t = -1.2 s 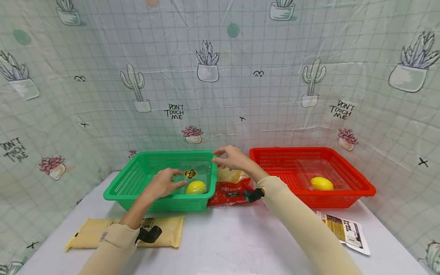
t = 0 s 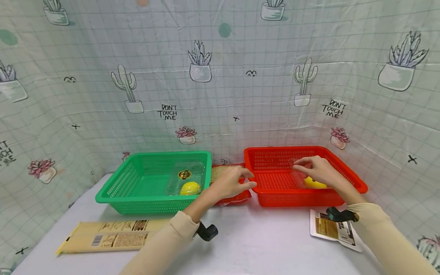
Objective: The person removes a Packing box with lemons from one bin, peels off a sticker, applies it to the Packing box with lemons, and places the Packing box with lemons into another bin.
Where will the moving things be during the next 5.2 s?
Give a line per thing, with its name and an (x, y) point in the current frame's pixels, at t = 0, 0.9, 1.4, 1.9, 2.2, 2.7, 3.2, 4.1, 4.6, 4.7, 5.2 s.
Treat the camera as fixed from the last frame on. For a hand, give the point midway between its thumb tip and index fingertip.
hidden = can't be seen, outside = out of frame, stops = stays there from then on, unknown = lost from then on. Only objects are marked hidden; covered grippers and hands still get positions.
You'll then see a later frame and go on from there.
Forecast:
clear plastic box with lemon: (311, 176) (312, 174) (309, 174) (300, 174) (299, 175) (300, 175) (301, 174) (291, 168) (278, 165) (275, 165) (266, 170)
left hand: (256, 182) (287, 180) (287, 178) (286, 180) (286, 183) (287, 181) (288, 179) (276, 161) (262, 155) (260, 155) (248, 159)
right hand: (294, 167) (315, 168) (315, 170) (308, 171) (306, 168) (305, 165) (308, 165) (306, 154) (296, 152) (294, 152) (290, 158)

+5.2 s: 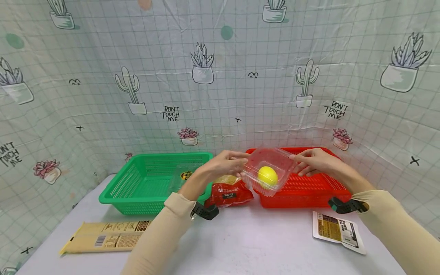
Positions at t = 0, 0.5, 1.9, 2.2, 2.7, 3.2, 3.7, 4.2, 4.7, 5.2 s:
clear plastic box with lemon: (268, 171) (259, 181) (234, 214) (235, 217) (240, 225) (238, 233) (237, 233) (234, 232) stops
left hand: (250, 160) (238, 168) (211, 189) (211, 193) (213, 203) (212, 211) (212, 212) (211, 211) (207, 214) (198, 240)
right hand: (292, 160) (283, 167) (258, 196) (261, 200) (266, 210) (264, 218) (264, 219) (261, 217) (261, 216) (246, 246)

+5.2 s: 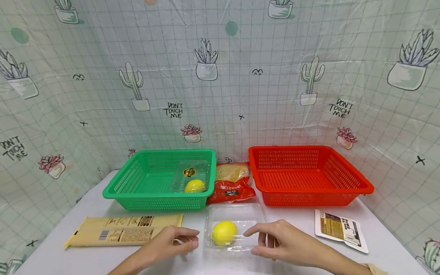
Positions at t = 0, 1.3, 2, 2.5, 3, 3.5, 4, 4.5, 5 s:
round black and yellow sticker: hidden hidden hidden hidden hidden (223, 269) (236, 237) (238, 224) (234, 214)
left hand: (201, 236) outside outside outside outside outside (221, 239) (233, 222) (230, 215)
right hand: (249, 243) outside outside outside outside (224, 259) (234, 226) (231, 219) (239, 215)

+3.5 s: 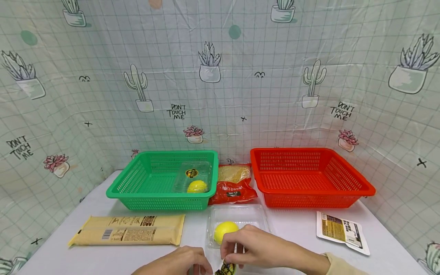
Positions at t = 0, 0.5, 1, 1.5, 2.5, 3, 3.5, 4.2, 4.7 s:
round black and yellow sticker: (225, 269) (238, 237) (240, 224) (236, 215) (238, 219) stops
left hand: outside (223, 239) (236, 222) (232, 215) (235, 215) (236, 215) (236, 215) (236, 217) (233, 209)
right hand: (227, 258) (236, 226) (234, 219) (241, 215) (244, 216) (244, 216) (244, 216) (244, 217) (246, 211)

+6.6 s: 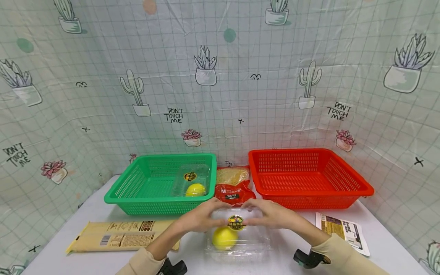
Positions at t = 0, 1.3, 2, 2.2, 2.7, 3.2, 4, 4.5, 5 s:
clear plastic box with lemon: (237, 234) (237, 234) (237, 234) (237, 234) (237, 234) (236, 234) (236, 233) (234, 221) (222, 204)
round black and yellow sticker: (236, 222) (236, 223) (236, 223) (236, 223) (236, 223) (235, 224) (235, 223) (233, 211) (221, 194)
left hand: (232, 212) (234, 216) (232, 214) (230, 215) (217, 216) (213, 216) (212, 217) (208, 204) (196, 186)
right hand: (244, 214) (242, 217) (245, 215) (247, 214) (263, 218) (263, 222) (265, 223) (264, 214) (252, 197)

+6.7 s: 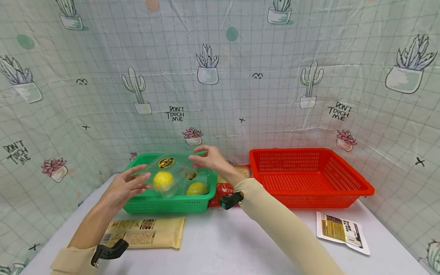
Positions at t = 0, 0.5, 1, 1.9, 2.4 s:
clear plastic box with lemon: (169, 175) (162, 174) (159, 175) (158, 180) (158, 181)
round black and yellow sticker: (166, 163) (158, 163) (155, 165) (154, 173) (155, 174)
left hand: (150, 169) (146, 169) (144, 171) (145, 181) (146, 182)
right hand: (194, 154) (186, 154) (175, 164) (172, 176) (171, 176)

